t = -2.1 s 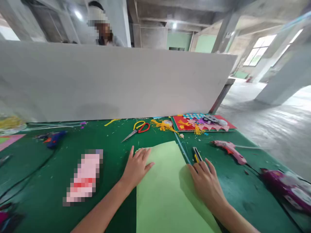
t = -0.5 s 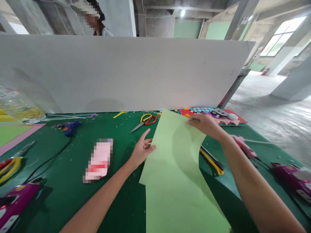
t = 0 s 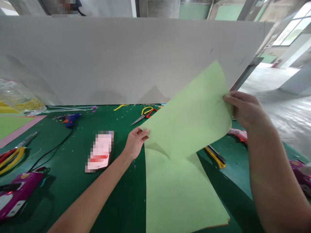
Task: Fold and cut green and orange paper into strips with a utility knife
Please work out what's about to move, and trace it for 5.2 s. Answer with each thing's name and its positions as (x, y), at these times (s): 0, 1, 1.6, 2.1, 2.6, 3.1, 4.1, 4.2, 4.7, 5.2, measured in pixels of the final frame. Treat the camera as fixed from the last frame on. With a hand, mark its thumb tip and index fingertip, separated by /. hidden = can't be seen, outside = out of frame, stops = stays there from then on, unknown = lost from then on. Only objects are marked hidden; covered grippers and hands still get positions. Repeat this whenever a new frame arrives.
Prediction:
light green paper sheet: (190, 120) (152, 163) (152, 149) (170, 153) (154, 161) (175, 163) (176, 174) stops
left hand: (150, 130)/(150, 128) (153, 134)/(160, 132) (145, 129)/(157, 131) (157, 137)/(156, 132) (158, 139)/(165, 142) (151, 133)/(168, 137) (160, 143)/(163, 140) stops
right hand: (222, 98)/(221, 98) (161, 141)/(159, 145) (166, 135)/(166, 130) (183, 118)/(176, 114) unknown

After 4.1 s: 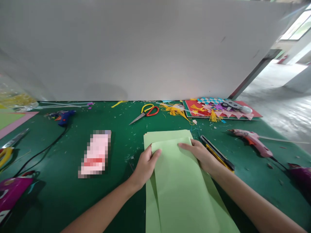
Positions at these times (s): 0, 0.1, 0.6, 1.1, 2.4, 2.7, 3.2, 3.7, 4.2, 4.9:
left hand: (163, 149)/(165, 144) (163, 149)/(165, 143) (163, 149)/(166, 143) (163, 149)/(166, 142) (161, 148)/(165, 150) (161, 149)/(165, 150) (162, 149)/(165, 150) (157, 146)/(163, 148) (158, 146)/(163, 145) (154, 143)/(159, 143)
right hand: (179, 145)/(176, 142) (179, 145)/(176, 142) (179, 145)/(176, 142) (179, 145)/(177, 144) (184, 139)/(180, 141) (184, 138)/(182, 141) (184, 138)/(183, 141) (184, 138)/(183, 142) (184, 138)/(183, 142) (183, 141)/(184, 150)

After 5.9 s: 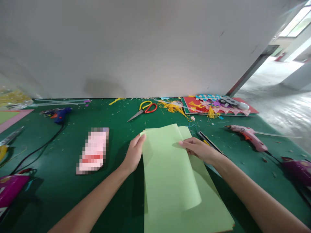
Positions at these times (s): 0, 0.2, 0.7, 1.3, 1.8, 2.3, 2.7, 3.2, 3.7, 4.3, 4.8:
light green paper sheet: (168, 166) (168, 164) (169, 150) (169, 149) (170, 149) (167, 145) (166, 144) (164, 142) (163, 141) (161, 138) (161, 138)
left hand: (146, 134)/(152, 133) (146, 134)/(151, 132) (157, 141)/(161, 138) (162, 148)/(165, 145) (163, 147)/(166, 145) (159, 145)/(163, 144) (158, 144)/(161, 145) (157, 143)/(159, 144) (156, 142)/(158, 147) (153, 140)/(154, 150) (152, 140)/(154, 147)
right hand: (178, 143)/(185, 154) (177, 143)/(186, 153) (180, 138)/(181, 146) (181, 138)/(178, 141) (181, 140)/(177, 142) (181, 137)/(186, 148) (181, 137)/(191, 149) (179, 140)/(190, 152) (177, 143)/(186, 154) (178, 147)/(184, 157) (178, 153)/(182, 165)

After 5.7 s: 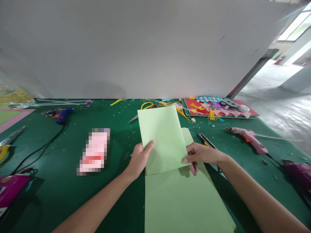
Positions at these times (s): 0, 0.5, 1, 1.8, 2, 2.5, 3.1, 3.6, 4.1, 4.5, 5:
light green paper sheet: (163, 140) (163, 140) (165, 142) (172, 132) (170, 136) (171, 138) (184, 170) (179, 180) stops
left hand: (155, 142)/(156, 149) (154, 140)/(156, 147) (156, 142)/(158, 147) (165, 150)/(167, 148) (165, 150)/(166, 143) (165, 150)/(167, 145) (158, 143)/(161, 138) (164, 149)/(166, 148) (162, 146)/(164, 153) (161, 145)/(161, 155) (161, 145)/(161, 155)
right hand: (184, 163)/(188, 166) (184, 167)/(187, 167) (187, 168)/(182, 166) (183, 140)/(177, 142) (181, 142)/(176, 146) (180, 142)/(177, 145) (183, 151)/(178, 137) (180, 142)/(175, 145) (179, 144)/(176, 148) stops

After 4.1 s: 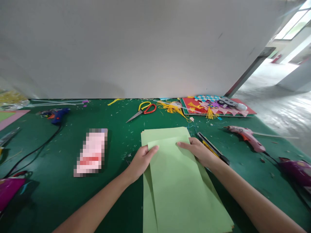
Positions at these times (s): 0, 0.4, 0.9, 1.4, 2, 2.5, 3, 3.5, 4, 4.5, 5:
light green paper sheet: (177, 181) (177, 181) (177, 181) (175, 182) (175, 182) (171, 185) (170, 184) (171, 185) (170, 184) (171, 186) (171, 186)
left hand: (160, 146)/(162, 153) (159, 145)/(159, 155) (159, 145)/(159, 156) (157, 144)/(153, 155) (152, 142)/(144, 153) (155, 147)/(158, 146) (152, 149)/(157, 143) stops
right hand: (177, 144)/(174, 147) (178, 144)/(175, 148) (178, 144)/(175, 147) (179, 143)/(179, 149) (178, 143)/(178, 150) (172, 157)/(164, 149) (171, 167)/(169, 149) (186, 166)/(180, 150) (193, 195)/(183, 151) (199, 212)/(185, 167) outside/(188, 176)

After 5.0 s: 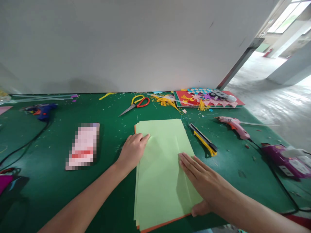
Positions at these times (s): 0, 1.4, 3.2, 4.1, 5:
light green paper sheet: (162, 173) (161, 174) (171, 146) (161, 146) (153, 134)
right hand: (191, 219)/(178, 163) (183, 170)/(174, 145) (210, 110)/(207, 123) (173, 130)/(179, 140) (169, 135)/(182, 141)

